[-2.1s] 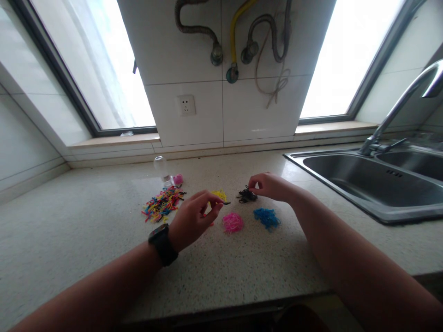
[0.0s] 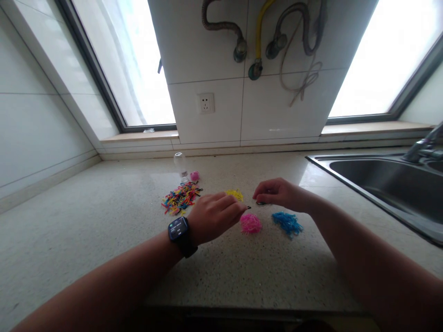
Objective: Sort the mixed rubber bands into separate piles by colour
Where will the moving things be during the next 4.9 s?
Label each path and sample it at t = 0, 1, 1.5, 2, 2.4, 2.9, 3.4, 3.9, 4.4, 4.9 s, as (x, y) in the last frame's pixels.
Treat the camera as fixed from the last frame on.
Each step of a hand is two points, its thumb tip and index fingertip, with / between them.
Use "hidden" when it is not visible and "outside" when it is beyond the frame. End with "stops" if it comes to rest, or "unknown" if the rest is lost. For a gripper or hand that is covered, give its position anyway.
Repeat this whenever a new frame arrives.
black rubber band: (248, 207) (266, 193) hidden hidden hidden hidden hidden hidden hidden hidden
pink rubber band: hidden hidden hidden hidden hidden hidden (191, 175) (224, 165) (246, 199) (246, 218)
left hand: (243, 214)/(243, 211) (241, 214)/(238, 212) (226, 197)/(221, 199) unknown
right hand: (256, 199)/(254, 200) (267, 190)/(270, 191) stops

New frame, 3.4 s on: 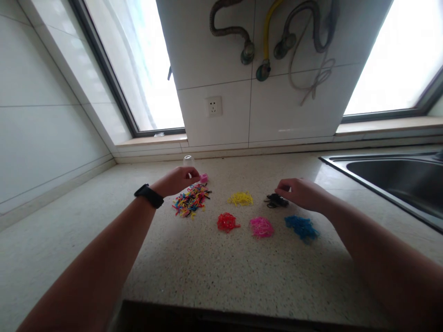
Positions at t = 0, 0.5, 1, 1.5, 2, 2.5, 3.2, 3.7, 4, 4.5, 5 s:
pink rubber band: (201, 178) (234, 168) (257, 203) (257, 221) hidden hidden hidden hidden hidden hidden hidden
blue rubber band: hidden hidden hidden hidden hidden hidden hidden hidden hidden (196, 188) (212, 184)
left hand: (200, 178)/(198, 180) (234, 173)/(230, 178) (253, 206)/(251, 207) (255, 227)/(252, 227) (287, 293)/(289, 285) (284, 299)/(292, 291) (282, 298)/(290, 296) (287, 300)/(283, 294) (288, 301)/(282, 294) (283, 297)/(292, 295) (279, 294)/(286, 292)
right hand: (276, 190)/(279, 193) (276, 190)/(279, 193) (276, 189)/(279, 193) (276, 190)/(279, 193) (268, 187)/(268, 188) (217, 188)/(216, 188) (201, 197)/(202, 194) (197, 194)/(198, 192) (196, 194)/(197, 194) (198, 188)/(200, 188) (214, 182)/(215, 184)

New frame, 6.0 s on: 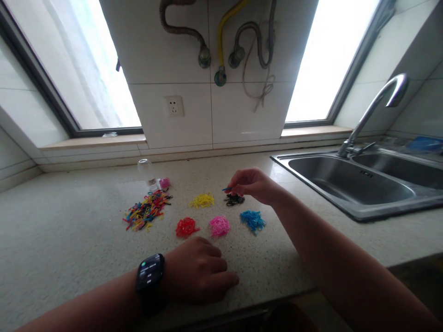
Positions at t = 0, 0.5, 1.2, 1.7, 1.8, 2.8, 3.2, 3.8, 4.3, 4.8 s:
blue rubber band: (227, 190) (240, 202) (249, 212) hidden hidden hidden hidden hidden hidden hidden
red rubber band: hidden hidden hidden hidden hidden hidden (139, 191) (200, 199) (203, 196) (199, 192)
left hand: (231, 282)/(233, 280) (231, 280)/(234, 281) (232, 282)/(233, 281) (212, 241)/(215, 241) (202, 224)/(204, 225) (146, 197)/(146, 197) (140, 192)/(140, 193) (198, 201)/(198, 202) (202, 198)/(201, 204) (197, 193)/(198, 199)
right hand: (232, 191)/(230, 188) (244, 201)/(240, 198) (252, 212)/(249, 211) (243, 199)/(248, 203) (243, 197)/(248, 202) (239, 195)/(244, 200) (238, 193)/(242, 197) (238, 195)/(242, 198) (238, 196)/(244, 199) (237, 196)/(247, 200)

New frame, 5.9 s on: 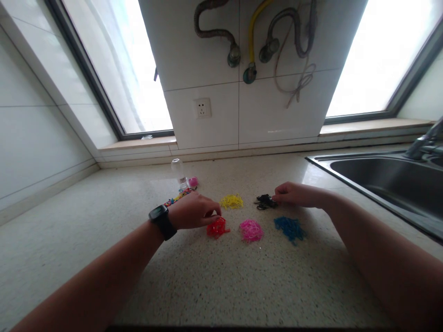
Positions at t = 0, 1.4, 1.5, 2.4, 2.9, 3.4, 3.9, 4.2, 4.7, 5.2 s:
black rubber band: hidden hidden hidden (199, 198) (202, 197) (245, 187) (244, 195) (242, 199) (237, 204) (238, 207)
left hand: (217, 218)/(219, 219) outside/(256, 313) outside/(256, 313) (270, 331)/(257, 309) (267, 324)/(255, 305) (261, 267)/(252, 274) (252, 241)/(246, 252) (236, 212)/(239, 220) (236, 208)/(230, 208) (235, 206)/(230, 209)
right hand: (269, 200)/(282, 205) (258, 191)/(265, 196) (253, 191)/(257, 195) (200, 202)/(201, 201) (208, 198)/(208, 200) (245, 191)/(246, 192) (246, 195)/(246, 194) (244, 201)/(245, 198) (242, 207)/(244, 204) (240, 213)/(242, 209)

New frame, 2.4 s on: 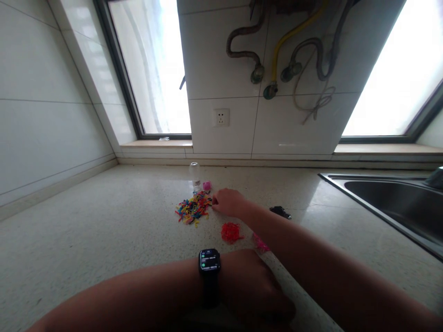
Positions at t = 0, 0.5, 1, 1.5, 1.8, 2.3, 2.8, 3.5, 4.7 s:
black rubber band: (213, 202) (218, 201) (265, 196) (264, 204) (262, 207) (256, 211) (257, 215) stops
left hand: outside/(273, 317) outside/(271, 313) (282, 274)/(271, 280) (273, 248)/(265, 259) (257, 219)/(257, 227) (256, 215)/(248, 215) (255, 213)/(249, 215) (257, 217)/(251, 218) (255, 218)/(250, 218)
right hand: (214, 206)/(215, 205) (224, 203)/(223, 205) (266, 200)/(265, 201) (267, 204)/(266, 203) (264, 209)/(265, 207) (262, 215)/(263, 213) (259, 220)/(260, 217) (259, 220)/(259, 220) (260, 218)/(258, 225)

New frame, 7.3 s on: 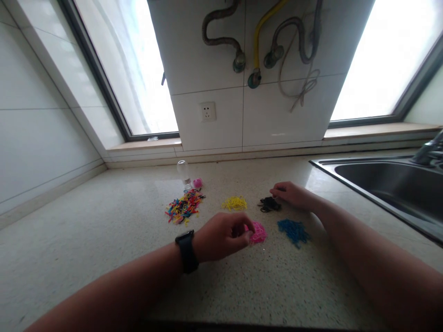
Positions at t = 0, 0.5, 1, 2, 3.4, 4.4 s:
left hand: (251, 236)/(253, 236) (195, 182)/(195, 183) (183, 191)/(183, 189) (187, 190)/(183, 192) (297, 254)/(289, 251) (282, 330)/(286, 313)

